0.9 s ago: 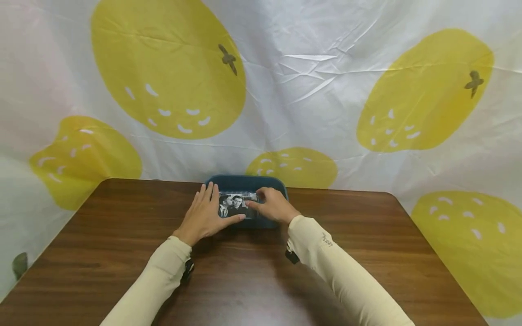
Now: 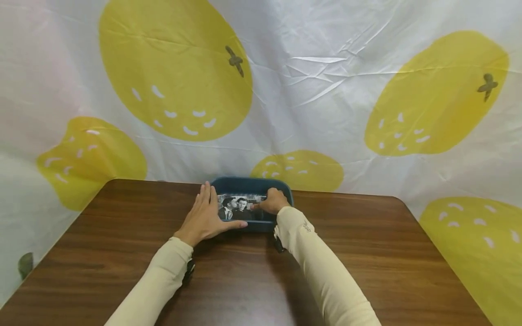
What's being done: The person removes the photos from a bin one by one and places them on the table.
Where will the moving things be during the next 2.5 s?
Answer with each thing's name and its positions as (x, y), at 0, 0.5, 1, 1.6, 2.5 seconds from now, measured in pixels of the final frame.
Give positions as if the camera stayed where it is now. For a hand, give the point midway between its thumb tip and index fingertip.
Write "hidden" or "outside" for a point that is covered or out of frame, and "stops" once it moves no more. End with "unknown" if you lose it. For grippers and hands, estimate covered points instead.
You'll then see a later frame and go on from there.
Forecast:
black-and-white photo of two men in suits: (240, 207) (239, 208) (240, 208) (242, 207) (264, 199)
right hand: (262, 199) (257, 202) (260, 199) (263, 196) (282, 184)

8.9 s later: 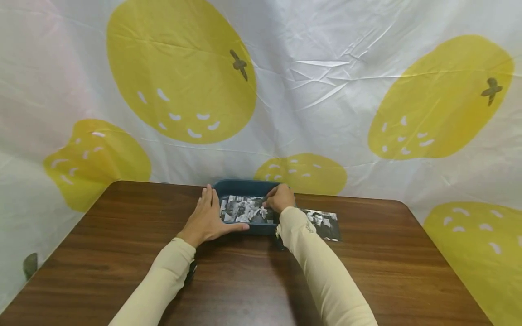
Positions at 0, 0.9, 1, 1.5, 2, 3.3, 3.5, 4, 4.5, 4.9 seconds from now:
black-and-white photo of a crowded scene: (246, 210) (252, 206) (254, 204) (271, 199) (302, 198) (371, 237) (374, 239) (371, 239) stops
right hand: (268, 198) (271, 191) (272, 190) (289, 185) (318, 184) (383, 223) (387, 225) (383, 226) (385, 226) (371, 215)

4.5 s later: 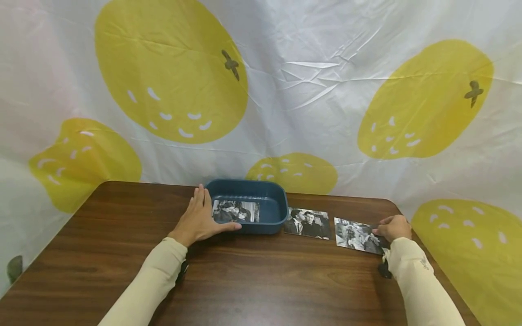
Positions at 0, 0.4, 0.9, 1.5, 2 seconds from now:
right hand: (374, 224) (361, 213) (306, 200) (255, 199) (258, 200)

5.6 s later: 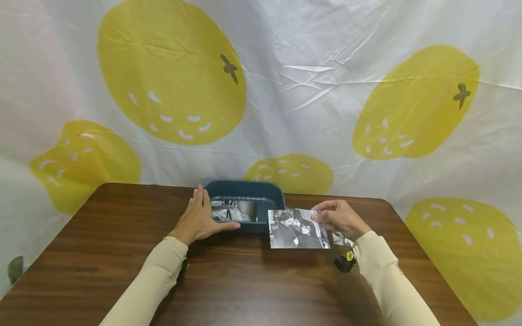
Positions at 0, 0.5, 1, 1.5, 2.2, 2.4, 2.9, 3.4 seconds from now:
black-and-white photo of a couple in dark clothes: hidden (288, 252) (261, 258) (254, 260) stops

